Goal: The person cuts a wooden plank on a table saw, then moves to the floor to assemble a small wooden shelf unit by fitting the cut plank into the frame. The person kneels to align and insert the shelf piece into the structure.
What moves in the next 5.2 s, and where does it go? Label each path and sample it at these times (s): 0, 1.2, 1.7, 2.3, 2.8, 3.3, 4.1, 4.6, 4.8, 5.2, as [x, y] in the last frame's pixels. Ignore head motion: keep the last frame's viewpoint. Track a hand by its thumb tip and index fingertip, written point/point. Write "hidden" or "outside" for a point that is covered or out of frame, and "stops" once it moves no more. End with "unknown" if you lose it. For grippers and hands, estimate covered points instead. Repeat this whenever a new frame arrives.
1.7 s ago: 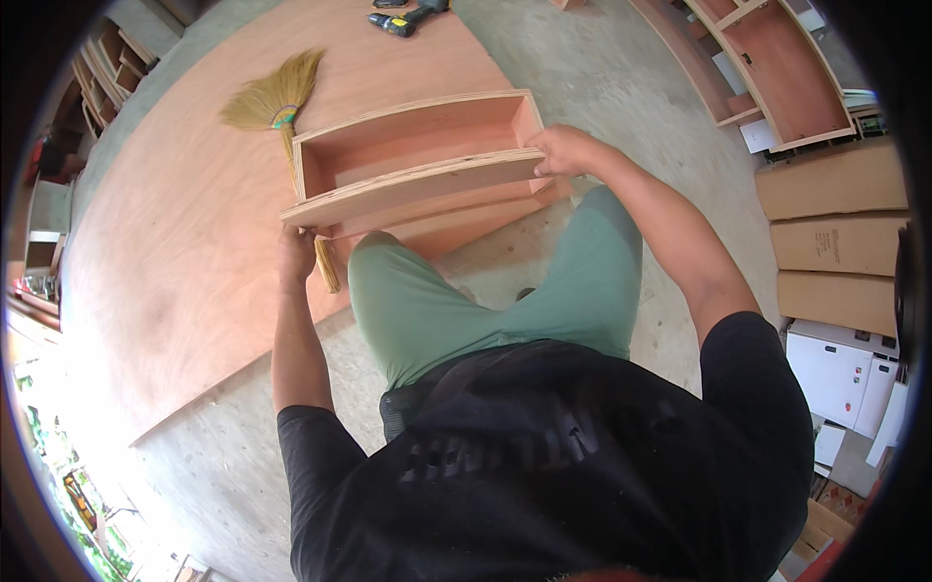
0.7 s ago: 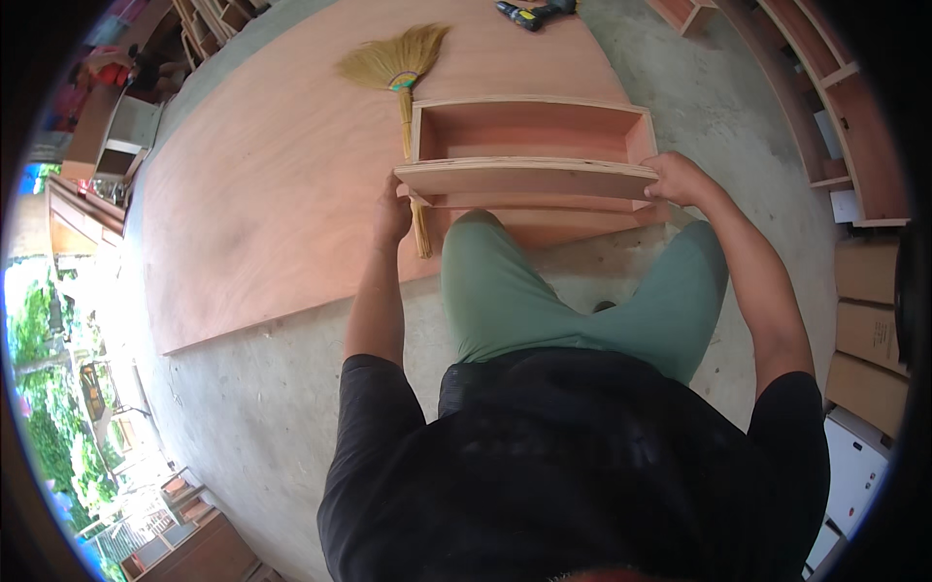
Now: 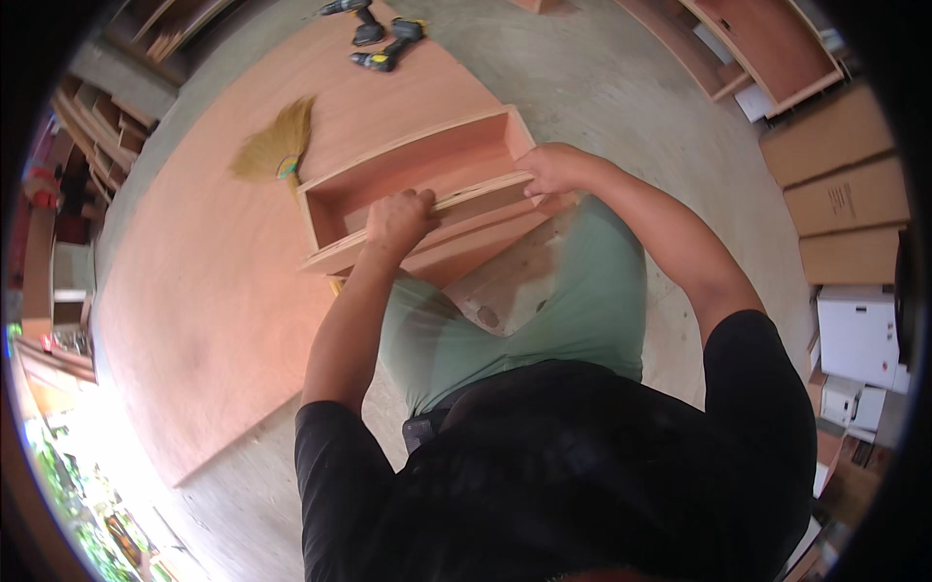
long plywood plank: [434, 217] [460, 204] [463, 204] [432, 224] [429, 238] [442, 241] [442, 237] [436, 236] [433, 240] [435, 248]
left hand: [436, 222]/[422, 207] [408, 230]/[391, 216] [412, 233]/[395, 219] [425, 233]/[409, 219] [367, 265]/[354, 256] [381, 267]/[368, 258] [338, 288]/[315, 241] [337, 301]/[297, 270] [343, 284]/[336, 259] [343, 277]/[338, 263]
right hand: [530, 191]/[526, 177] [536, 186]/[534, 187] [537, 189]/[535, 188] [526, 191]/[499, 159] [514, 209]/[505, 196] [516, 219]/[509, 205] [548, 132]/[536, 123] [531, 140]/[520, 132] [522, 202]/[510, 184] [534, 225]/[527, 210]

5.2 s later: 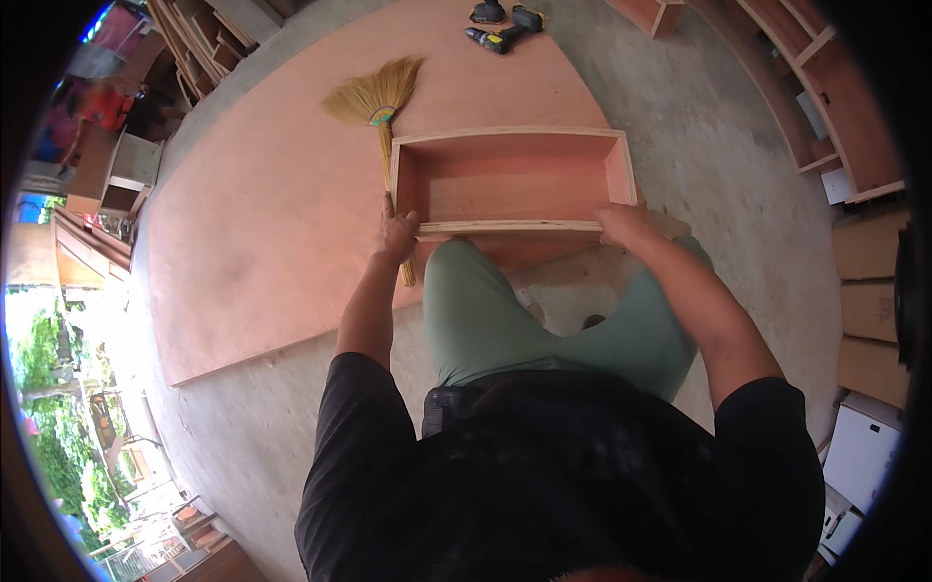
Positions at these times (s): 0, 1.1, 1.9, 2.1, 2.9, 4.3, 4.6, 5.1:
long plywood plank: [510, 233] [567, 99] [481, 123] [483, 154] [494, 214] [511, 218] [513, 215] [510, 209]
left hand: [413, 232]/[413, 219] [479, 158]/[460, 145] [462, 141]/[486, 115] [442, 185]/[430, 176] [408, 225]/[412, 213] [408, 217]/[414, 204] [398, 217]/[407, 204] [403, 213]/[404, 207]
right hand: [609, 241]/[607, 225] [608, 42]/outside [578, 170]/[588, 139] [585, 190]/[595, 169] [578, 215]/[584, 198] [594, 218]/[593, 197] [591, 212]/[599, 197] [595, 205]/[595, 184]

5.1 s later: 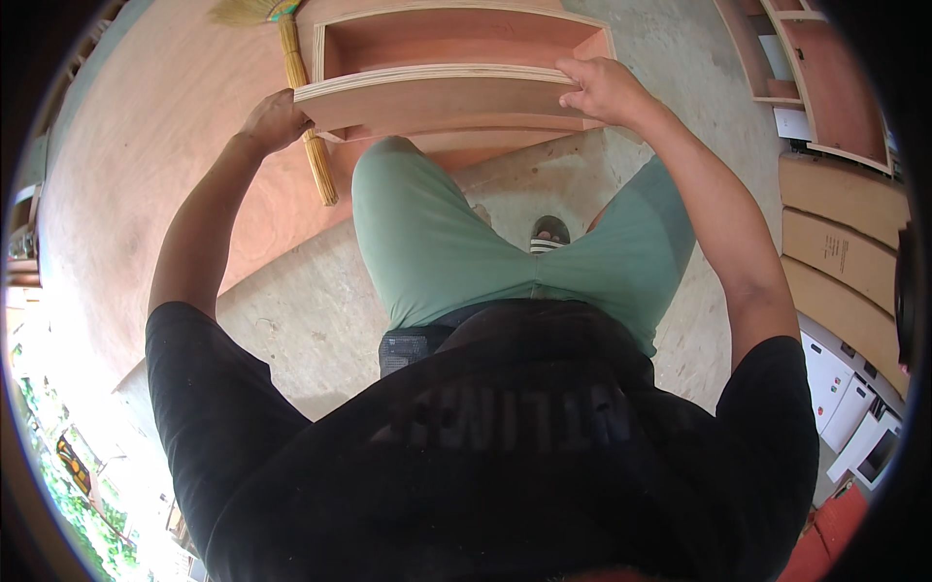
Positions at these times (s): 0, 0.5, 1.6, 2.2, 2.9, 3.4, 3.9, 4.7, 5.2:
long plywood plank: [451, 99] [445, 98] [457, 105] [475, 102] [473, 127] [470, 117] [471, 106] stops
left hand: [311, 118]/[313, 110] [317, 118]/[317, 110] [331, 125]/[346, 106] [373, 118]/[371, 98] [388, 132]/[379, 119] [387, 132]/[380, 118] [345, 132]/[347, 111] [333, 127]/[347, 109] [329, 121]/[342, 115]
right hand: [566, 97]/[567, 73] [569, 98]/[572, 75] [583, 105]/[593, 88] [579, 104]/[584, 87] [557, 120]/[557, 104] [550, 120]/[552, 107] [593, 111]/[587, 91] [602, 119]/[605, 104] [602, 121]/[607, 106]

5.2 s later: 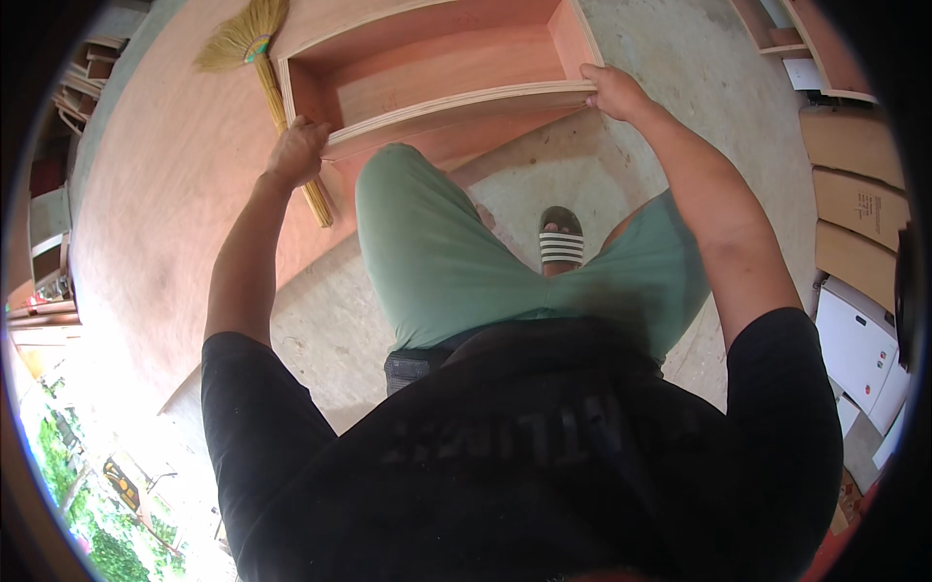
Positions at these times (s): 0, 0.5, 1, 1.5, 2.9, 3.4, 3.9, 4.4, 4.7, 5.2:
straw broom: [261, 60] [261, 60] [261, 60] [261, 60] [261, 60] [261, 60] [261, 60] [261, 60] [261, 63] [276, 48]
left hand: [312, 149]/[324, 141] [306, 150]/[314, 143] [315, 149]/[323, 135] [318, 150]/[323, 138] [315, 150]/[320, 140] [317, 154]/[323, 123] [325, 155]/[311, 146] [324, 149]/[322, 152] [314, 161]/[312, 157] [329, 165]/[312, 161]
right hand: [590, 97]/[591, 80] [588, 100]/[585, 83] [591, 100]/[589, 81] [593, 100]/[591, 83] [598, 5]/outside [582, 36]/[604, 23] [403, 116]/[391, 86] [402, 130]/[385, 105] [410, 99]/[383, 57] [635, 33]/[624, 48]

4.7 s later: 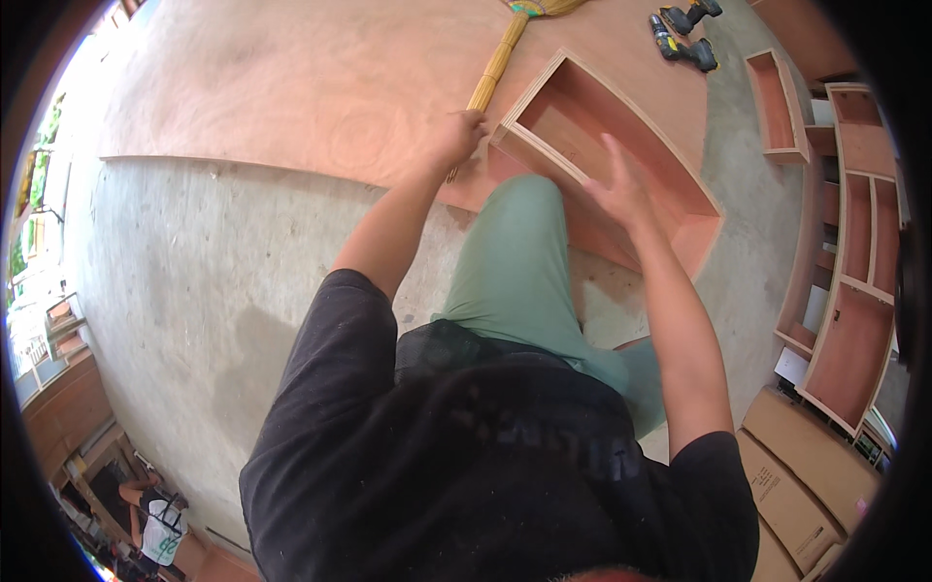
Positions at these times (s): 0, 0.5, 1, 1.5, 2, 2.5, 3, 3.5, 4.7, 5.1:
long plywood plank: [582, 198] [582, 198] [597, 204] [592, 201] [588, 203] [588, 199] [589, 205] [590, 198] [599, 185] [599, 187]
left hand: [483, 128]/[481, 123] [476, 139]/[466, 121] [484, 139]/[483, 120] [489, 132]/[491, 133] [485, 129]/[484, 129] [486, 128]/[479, 127] [487, 119]/[481, 116] [487, 119]/[486, 109] [481, 118]/[499, 106] [486, 122]/[501, 108]
right hand: [595, 177]/[613, 137] [726, 268]/[708, 267] [691, 268]/[685, 263] [668, 281]/[672, 277] [665, 279]/[670, 278] [662, 279]/[667, 277] [667, 279]/[674, 277] [670, 275]/[678, 271] [677, 254]/[679, 243] [675, 258]/[681, 247]

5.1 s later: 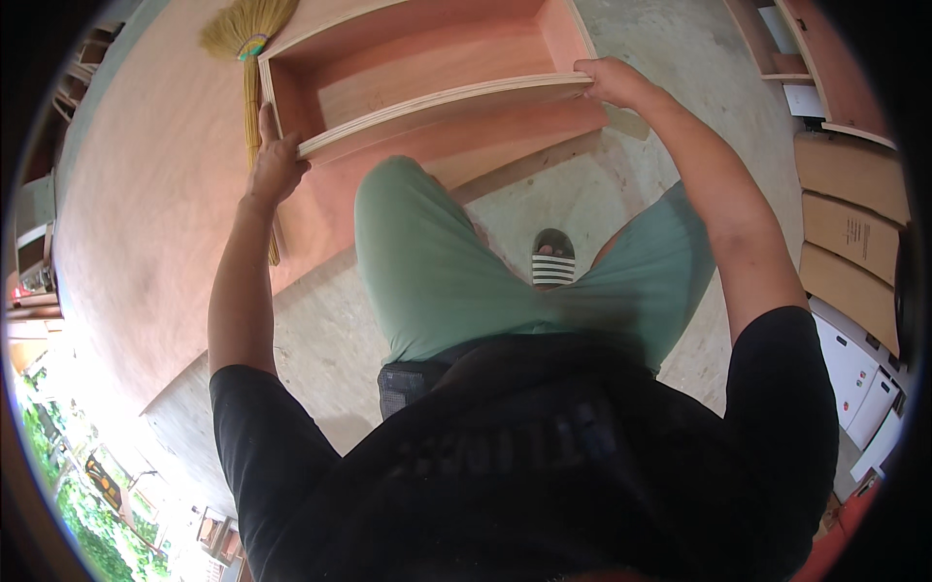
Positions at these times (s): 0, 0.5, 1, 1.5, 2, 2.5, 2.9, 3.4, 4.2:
left hand: [302, 165]/[300, 144] [304, 161]/[302, 141] [305, 163]/[302, 144] [303, 160]/[301, 138] [302, 159]/[296, 140] [288, 160]/[279, 114] [265, 153]/[283, 139] [295, 145]/[302, 139] [250, 154]/[256, 135]
right hand: [586, 94]/[583, 79] [589, 92]/[585, 80] [591, 91]/[585, 80] [587, 89]/[576, 71] [589, 86]/[574, 63] [601, 71]/[602, 35] [623, 57]/[598, 55] [595, 73]/[580, 67] [600, 62]/[589, 51]

